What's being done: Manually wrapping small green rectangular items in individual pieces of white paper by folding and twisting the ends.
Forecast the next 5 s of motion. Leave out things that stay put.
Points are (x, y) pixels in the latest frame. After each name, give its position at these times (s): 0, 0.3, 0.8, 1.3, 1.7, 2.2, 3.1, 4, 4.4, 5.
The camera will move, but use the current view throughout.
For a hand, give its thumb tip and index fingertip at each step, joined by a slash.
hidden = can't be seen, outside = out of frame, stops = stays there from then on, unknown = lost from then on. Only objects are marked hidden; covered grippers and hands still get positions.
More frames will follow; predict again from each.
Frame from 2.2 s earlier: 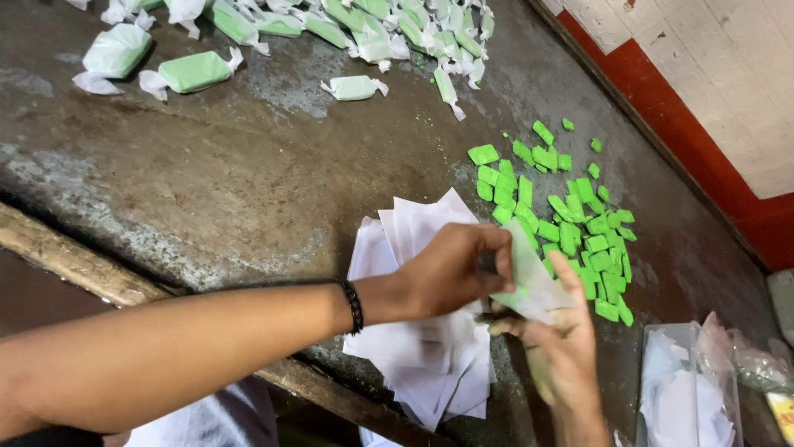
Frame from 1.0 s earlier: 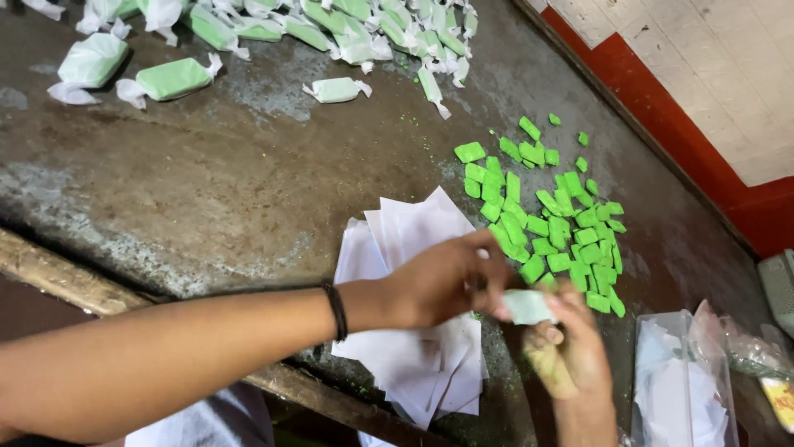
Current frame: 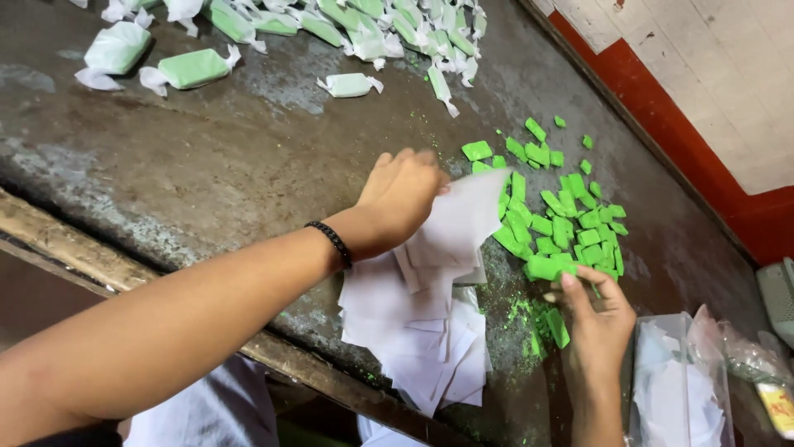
green rectangular candy: (550, 268) (556, 266) (530, 273) (524, 276) (525, 279) (513, 286) (539, 296) hidden hidden hidden
white wrapping paper: (462, 217) (480, 221) (536, 267) (527, 269) (540, 275) (537, 278) (539, 296) hidden hidden hidden
green rectangular candy: hidden hidden hidden hidden hidden hidden hidden (558, 285) (543, 282) (521, 276)
white wrapping paper: hidden hidden hidden hidden hidden hidden hidden (475, 190) (530, 224) (497, 249)
left hand: (424, 183)/(434, 200) (464, 198)/(473, 207) (517, 268)/(477, 259) (518, 269)/(519, 247) (464, 282)/(530, 271) (519, 286)/(533, 244) (522, 282)/(494, 298) (427, 190)/(427, 195) (493, 229)/(477, 207) (461, 225)/(482, 190)
right hand: (565, 279)/(572, 267) (569, 281)/(573, 284) (545, 290)/(555, 281) (533, 293)/(543, 255) (530, 294)/(534, 266) (523, 294)/(561, 240) (574, 297)/(592, 287) (565, 300)/(566, 275) (560, 291)/(557, 277) (534, 283)/(535, 276)

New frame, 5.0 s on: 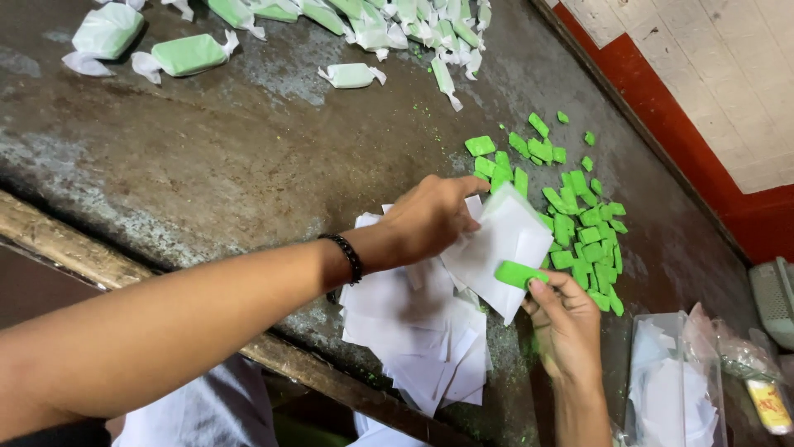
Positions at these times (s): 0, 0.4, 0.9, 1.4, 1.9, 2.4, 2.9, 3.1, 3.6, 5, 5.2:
green rectangular candy: (521, 276) (536, 275) (532, 275) (518, 277) (526, 275) (532, 282) (518, 292) (528, 283) (533, 309) hidden hidden
white wrapping paper: (499, 248) (511, 245) (525, 292) (523, 279) (536, 275) (541, 263) (528, 292) (528, 283) (531, 309) hidden hidden
white wrapping paper: hidden hidden hidden hidden hidden hidden hidden hidden hidden (484, 201) (485, 171)
white wrapping paper: hidden hidden hidden hidden hidden hidden hidden hidden hidden (516, 257) (541, 242)
left hand: (462, 224)/(484, 188) (497, 241)/(490, 240) (524, 266)/(508, 264) (514, 266)/(511, 241) (521, 276)/(500, 265) (524, 218)/(511, 162) (513, 300)/(514, 280) (511, 279)/(506, 272) (519, 330)/(500, 300) (425, 192)/(455, 193) (473, 172)/(484, 172)
right hand: (534, 284)/(536, 276) (551, 286)/(546, 279) (537, 295)/(574, 261) (517, 295)/(519, 277) (531, 292)/(518, 269) (541, 295)/(575, 241) (531, 295)/(531, 288) (546, 294)/(543, 291) (540, 298)/(557, 293) (518, 270)/(522, 288) (617, 273)/(601, 271)

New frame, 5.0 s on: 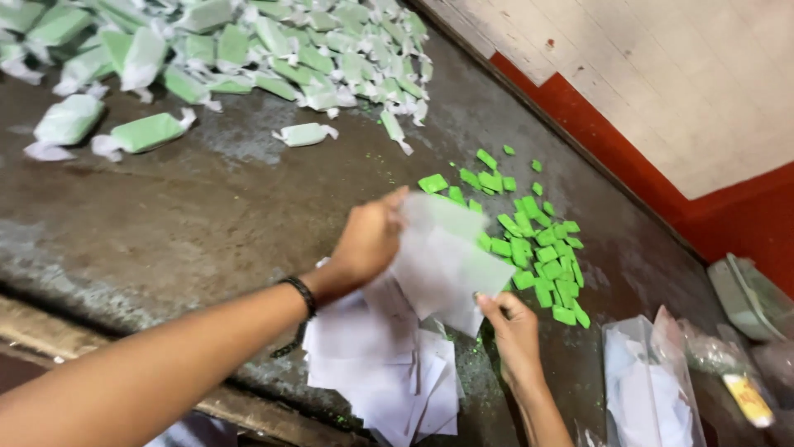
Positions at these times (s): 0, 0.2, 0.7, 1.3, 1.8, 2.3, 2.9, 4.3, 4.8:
white wrapping paper: (437, 236) (430, 210) (411, 224) (412, 224) (410, 234) (372, 180) (364, 187) (314, 135) (321, 166)
white wrapping paper: (469, 286) (489, 268) (469, 277) (445, 282) (423, 276) stops
green rectangular candy: hidden hidden hidden hidden (505, 290) (527, 373) hidden hidden hidden
left hand: (381, 234)/(410, 232) (419, 212)/(430, 210) (426, 205)/(423, 209) (426, 202)/(419, 201) (419, 222)/(419, 224) (378, 170)/(374, 163) (353, 160)/(330, 169) (296, 128)/(296, 136) (312, 127)/(337, 118)
right hand: (480, 297)/(486, 314) (568, 289)/(554, 289) (505, 295)/(498, 284) (468, 289)/(465, 292) (504, 306)/(503, 290) (541, 389)/(546, 379) outside outside/(418, 422) unknown

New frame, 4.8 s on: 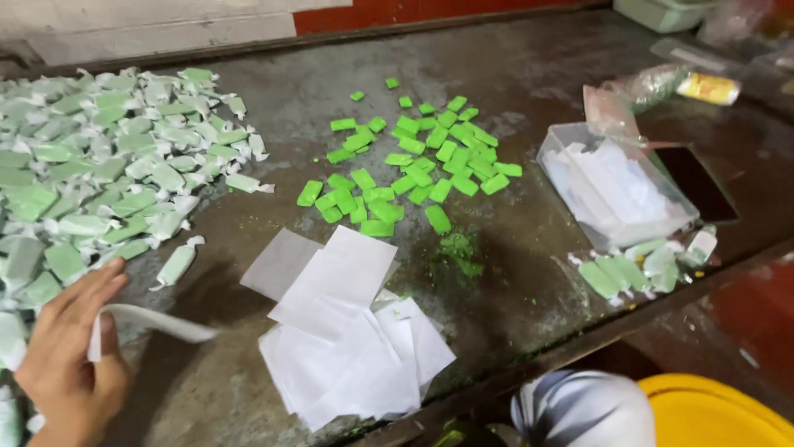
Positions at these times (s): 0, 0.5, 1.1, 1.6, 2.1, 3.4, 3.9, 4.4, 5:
white wrapping paper: (146, 323) (252, 296) (284, 300) (305, 305) (311, 308) (277, 284) (298, 290) (300, 300) (333, 312)
green rectangular candy: hidden hidden (413, 152) (456, 204) (467, 200) hidden hidden hidden hidden
green rectangular candy: (438, 219) (438, 219) (438, 219) (438, 219) (438, 219) (438, 219) (438, 219) (393, 228) (390, 262)
left hand: (101, 313)/(121, 280) (232, 295)/(246, 266) (284, 280)/(291, 295) (294, 288)/(314, 296) (298, 291)/(317, 303) (272, 271)/(290, 269) (291, 274)/(306, 268) (290, 281)/(310, 275) (310, 290)/(339, 282)

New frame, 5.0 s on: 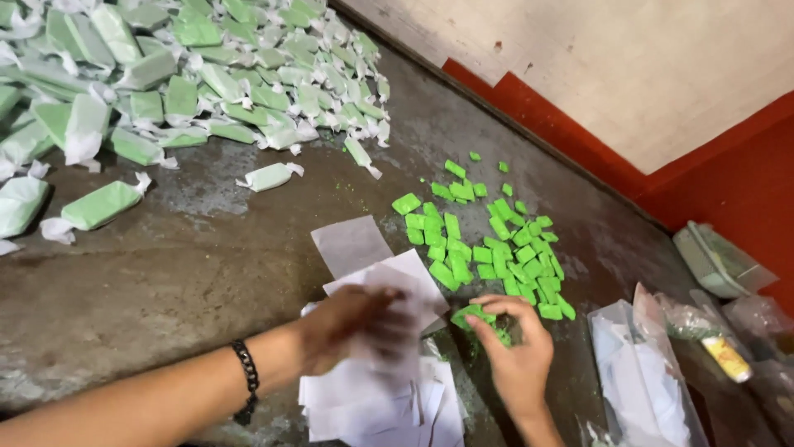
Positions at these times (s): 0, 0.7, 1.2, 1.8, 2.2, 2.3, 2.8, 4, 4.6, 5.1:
white wrapping paper: (395, 323) (409, 318) (423, 314) (434, 341) (437, 348) (430, 334) (433, 336) (443, 329) (430, 321) (436, 332)
green rectangular candy: (473, 317) (416, 344) (429, 348) (437, 338) (433, 339) (428, 342) (428, 342) (433, 335) (423, 332) (428, 343)
left hand: (394, 291)/(412, 300) (411, 339)/(414, 321) (424, 361)/(427, 307) (424, 336)/(393, 350) (425, 340)/(424, 335) (424, 334)/(413, 340) (425, 340)/(425, 328) (422, 340)/(406, 341) (414, 326)/(403, 322) (418, 338)/(413, 329)
right hand: (465, 320)/(480, 314) (433, 342)/(429, 323) (434, 358)/(451, 290) (445, 355)/(439, 319) (437, 364)/(440, 339) (445, 357)/(439, 339) (448, 355)/(444, 335) (457, 349)/(455, 333) (437, 351)/(445, 332) (432, 359)/(466, 299)

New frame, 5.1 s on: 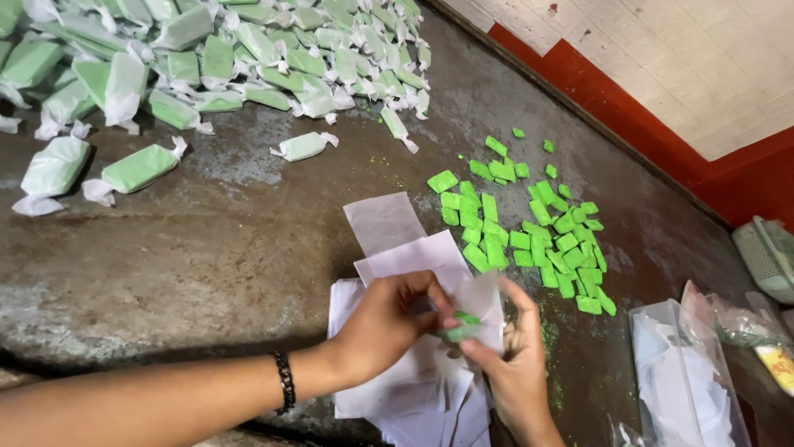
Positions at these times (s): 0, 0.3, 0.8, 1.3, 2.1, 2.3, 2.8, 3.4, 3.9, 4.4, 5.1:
white wrapping paper: (471, 315) (480, 309) (480, 329) (545, 289) (506, 293) (505, 284) (499, 285) (522, 257) hidden hidden hidden
green rectangular candy: (462, 325) (468, 317) (477, 343) (542, 294) (508, 295) (500, 286) (500, 285) (522, 257) hidden hidden hidden
white wrapping paper: (385, 223) (385, 223) (385, 223) (385, 223) (385, 223) (385, 223) (385, 223) (385, 223) (405, 226) (455, 256) (498, 289)
green rectangular candy: hidden hidden hidden hidden hidden hidden hidden hidden (513, 275) (532, 270) (504, 289)
left hand: (453, 321)/(449, 311) (457, 312)/(446, 306) (472, 328)/(476, 330) (536, 284)/(538, 277) (502, 297)/(502, 287) (492, 278)/(495, 276) (507, 297)/(511, 281) (499, 264)/(491, 252) (403, 236)/(385, 187) (455, 250)/(445, 240) (495, 297)/(491, 272)
right hand: (465, 342)/(505, 283) (482, 329)/(495, 294) (481, 336)/(485, 309) (575, 304)/(576, 266) (509, 309)/(511, 295) (516, 293)/(515, 290) (505, 283)/(509, 283) (527, 283)/(518, 278) (503, 285)/(514, 262) (543, 287)/(544, 266) (510, 301)/(519, 294)

